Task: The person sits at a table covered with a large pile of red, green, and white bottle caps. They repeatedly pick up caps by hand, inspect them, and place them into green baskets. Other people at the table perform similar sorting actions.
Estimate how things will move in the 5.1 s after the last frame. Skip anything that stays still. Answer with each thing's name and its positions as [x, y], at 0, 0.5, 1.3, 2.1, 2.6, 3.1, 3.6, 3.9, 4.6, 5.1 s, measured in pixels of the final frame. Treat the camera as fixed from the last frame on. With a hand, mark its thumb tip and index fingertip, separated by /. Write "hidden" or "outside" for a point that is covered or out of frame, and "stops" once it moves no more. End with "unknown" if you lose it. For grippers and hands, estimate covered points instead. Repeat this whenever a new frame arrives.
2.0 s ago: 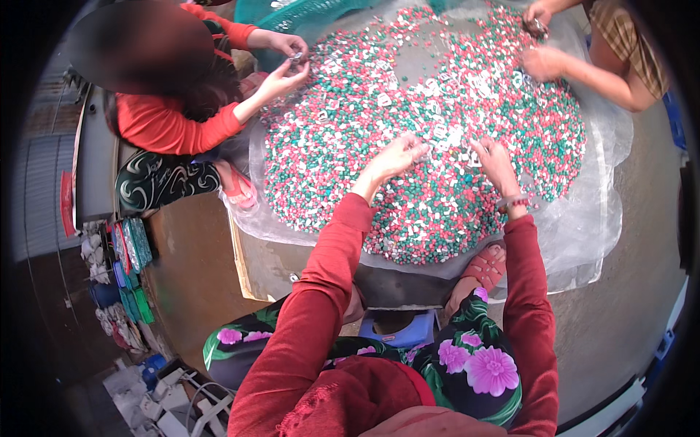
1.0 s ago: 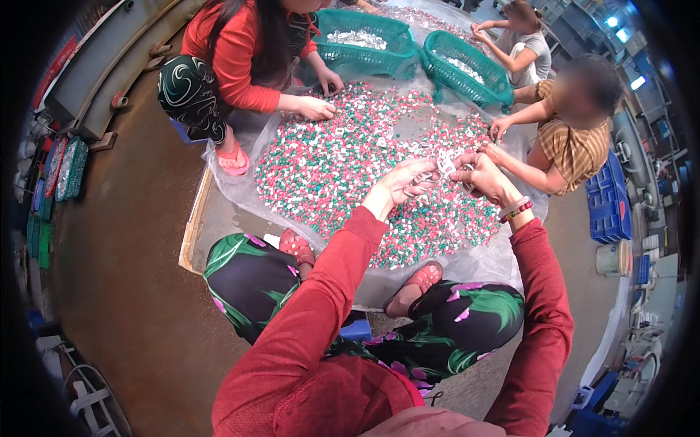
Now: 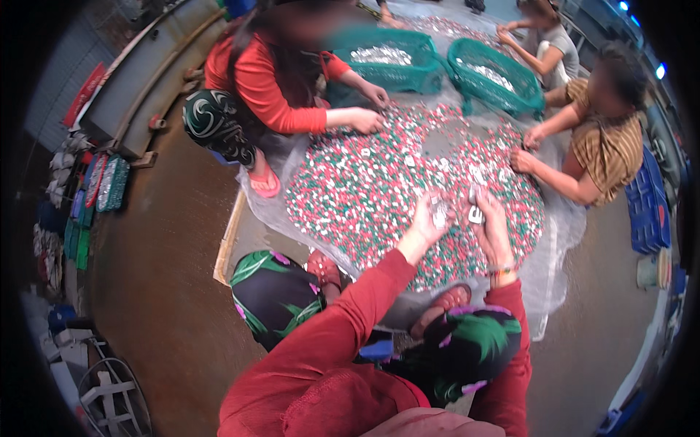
bunch of silver metal buckles: hidden hidden hidden hidden [414, 191] [420, 200] [426, 209] [428, 209] [431, 210] [434, 210]
left hand: [433, 191]/[444, 195] [429, 211]/[441, 204] [440, 209]/[446, 203] [434, 209]/[426, 201] [423, 178]/[423, 179] [407, 225]/[405, 221] [438, 201]/[437, 197] [450, 211]/[449, 207] [457, 212]/[457, 209] [442, 192]/[446, 204]
right hand: [478, 196]/[472, 196] [454, 210]/[467, 190] [472, 220]/[479, 205] [459, 216]/[468, 197] [447, 212]/[446, 197] [469, 207]/[464, 205] [467, 205]/[465, 204] [459, 210]/[452, 210] [461, 215]/[456, 213] [479, 213]/[473, 212]

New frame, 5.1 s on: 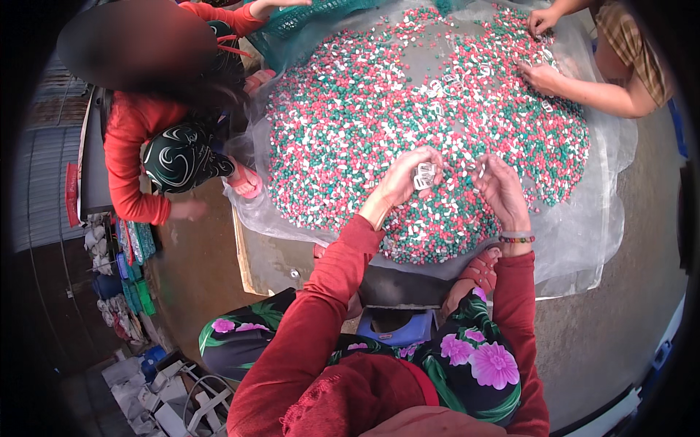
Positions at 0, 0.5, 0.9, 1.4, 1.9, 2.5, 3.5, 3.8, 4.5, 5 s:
bunch of silver metal buckles: [423, 176] [420, 150] [418, 131] [429, 138] [440, 144] hidden hidden [405, 137] [435, 149] [456, 158]
left hand: [428, 147]/[439, 161] [445, 120]/[436, 110] [409, 98]/[413, 119] [446, 134]/[443, 127] [449, 132]/[441, 134] [455, 167]/[447, 156] [442, 115]/[440, 118] [408, 114]/[409, 122] [465, 140]/[463, 130] [470, 147]/[467, 149]
right hand: [493, 158]/[484, 158] [501, 143]/[496, 143] [457, 88]/[463, 79] [473, 144]/[470, 142] [493, 156]/[493, 151] [467, 146]/[477, 141] [468, 98]/[467, 89] [459, 148]/[462, 144] [508, 140]/[502, 148] [537, 163]/[531, 154]

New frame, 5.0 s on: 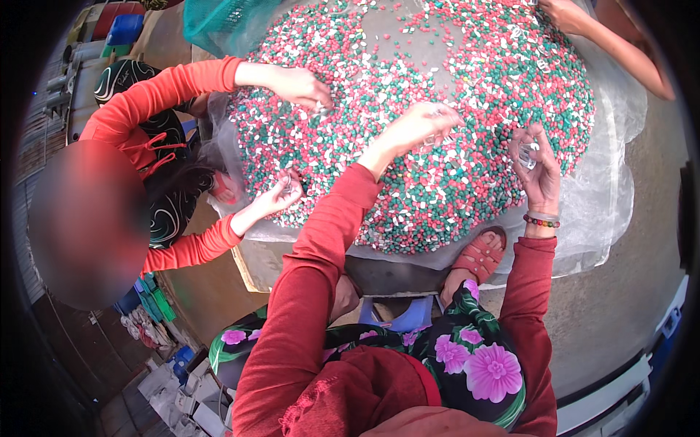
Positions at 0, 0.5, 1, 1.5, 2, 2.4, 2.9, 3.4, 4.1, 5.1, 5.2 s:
bunch of silver metal buckles: [435, 138] [445, 119] [425, 130] [421, 123] [413, 154] [412, 167] hidden hidden hidden hidden hidden
small bunch of silver metal buckles: [528, 156] [505, 147] [498, 133] [488, 116] [480, 144] hidden hidden hidden hidden hidden hidden
left hand: [451, 123]/[449, 125] [445, 111]/[443, 121] [441, 105]/[440, 101] [419, 88]/[425, 94] [401, 116]/[409, 125] [400, 140]/[411, 134] outside [391, 179]/[395, 172] [440, 31]/[449, 20] [473, 72]/[468, 65] [463, 71]/[461, 71]
right hand: [534, 141]/[527, 129] [501, 118]/[491, 109] [477, 75]/[477, 74] [488, 101]/[481, 97] [472, 136]/[471, 113] [418, 179]/[416, 157] [545, 119]/[552, 103] [505, 61]/[515, 50] [475, 109]/[463, 93] [529, 113]/[529, 95] [524, 119]/[525, 101]

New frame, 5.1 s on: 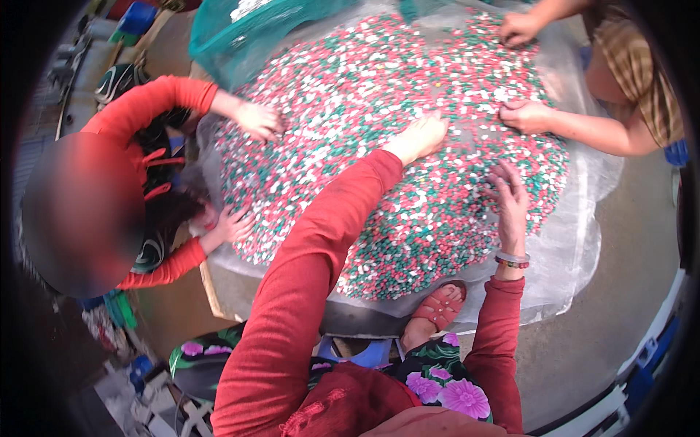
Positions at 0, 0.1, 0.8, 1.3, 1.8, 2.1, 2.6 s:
silver metal buckle: hidden hidden [244, 288] [353, 302] hidden hidden hidden
left hand: [455, 134]/[452, 126] [446, 134]/[443, 133] [230, 268]/[240, 270] [359, 281]/[366, 285] [216, 33]/[238, 22] [213, 372]/[207, 340] [189, 361]/[185, 339]
right hand: [502, 179]/[505, 161] [496, 185]/[499, 167] [398, 178]/[385, 167] [476, 262]/[476, 246] [567, 410]/[585, 391] outside [537, 420]/[568, 394]

